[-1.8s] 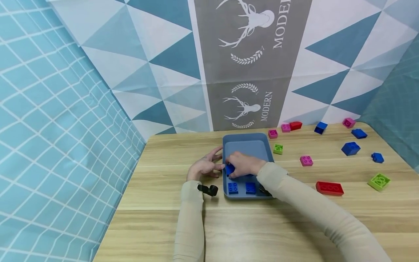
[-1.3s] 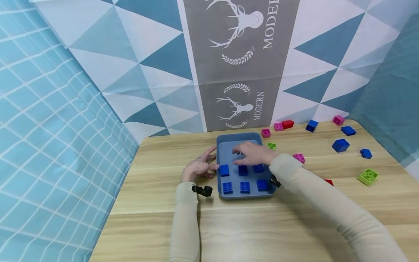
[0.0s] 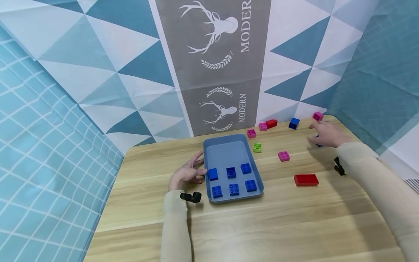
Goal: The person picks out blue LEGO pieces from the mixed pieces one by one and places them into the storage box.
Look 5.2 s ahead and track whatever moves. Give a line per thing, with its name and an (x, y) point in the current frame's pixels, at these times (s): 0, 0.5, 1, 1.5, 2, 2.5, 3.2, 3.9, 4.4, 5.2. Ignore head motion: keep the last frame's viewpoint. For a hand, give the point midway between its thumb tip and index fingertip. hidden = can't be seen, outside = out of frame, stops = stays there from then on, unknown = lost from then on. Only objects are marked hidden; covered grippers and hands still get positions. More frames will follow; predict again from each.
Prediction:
tall blue LEGO brick: (319, 143) (319, 143) (305, 137) (280, 134) (247, 142) (238, 155) stops
right hand: (309, 134) (316, 139) (303, 137) (277, 136) (244, 143) (233, 156) (235, 158) (235, 156) (250, 138) (293, 126)

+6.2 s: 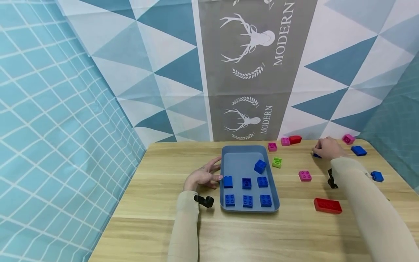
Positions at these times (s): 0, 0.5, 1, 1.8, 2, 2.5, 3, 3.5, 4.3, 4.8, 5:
tall blue LEGO brick: (318, 154) (311, 155) (294, 151) (268, 153) (258, 155) (244, 163) (242, 167) stops
right hand: (316, 152) (307, 152) (292, 152) (268, 155) (258, 157) (243, 166) (244, 172) (246, 172) (251, 160) (299, 144) (325, 144)

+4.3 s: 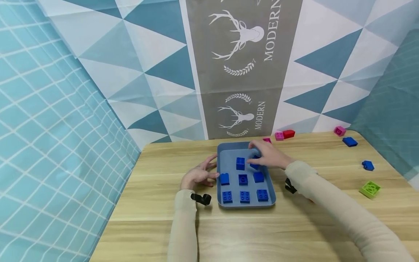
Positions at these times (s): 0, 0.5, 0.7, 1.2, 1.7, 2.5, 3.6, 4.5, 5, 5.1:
flat blue LEGO brick: (350, 142) (350, 142) (350, 142) (348, 141) (347, 140) (332, 150) (263, 140) (225, 162) stops
right hand: (246, 156) (292, 139) (317, 137) (340, 145) (337, 146) (329, 152) (259, 142) (219, 165) stops

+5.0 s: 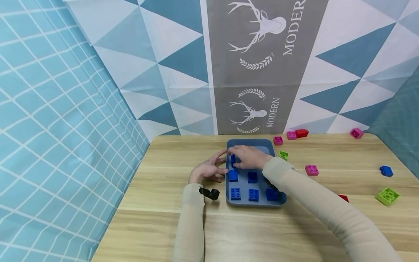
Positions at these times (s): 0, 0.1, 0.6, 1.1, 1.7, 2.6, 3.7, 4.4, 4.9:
small blue LEGO brick: (386, 171) (386, 171) (386, 171) (386, 171) (386, 171) (386, 171) hidden (316, 141) (266, 139)
right hand: (227, 162) (228, 161) (240, 155) (262, 148) (318, 154) (385, 171) unknown

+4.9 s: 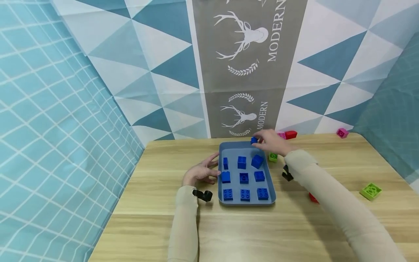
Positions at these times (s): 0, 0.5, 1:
small blue LEGO brick: (255, 140) (240, 149) (239, 151)
right hand: (250, 142) (236, 150) (235, 153)

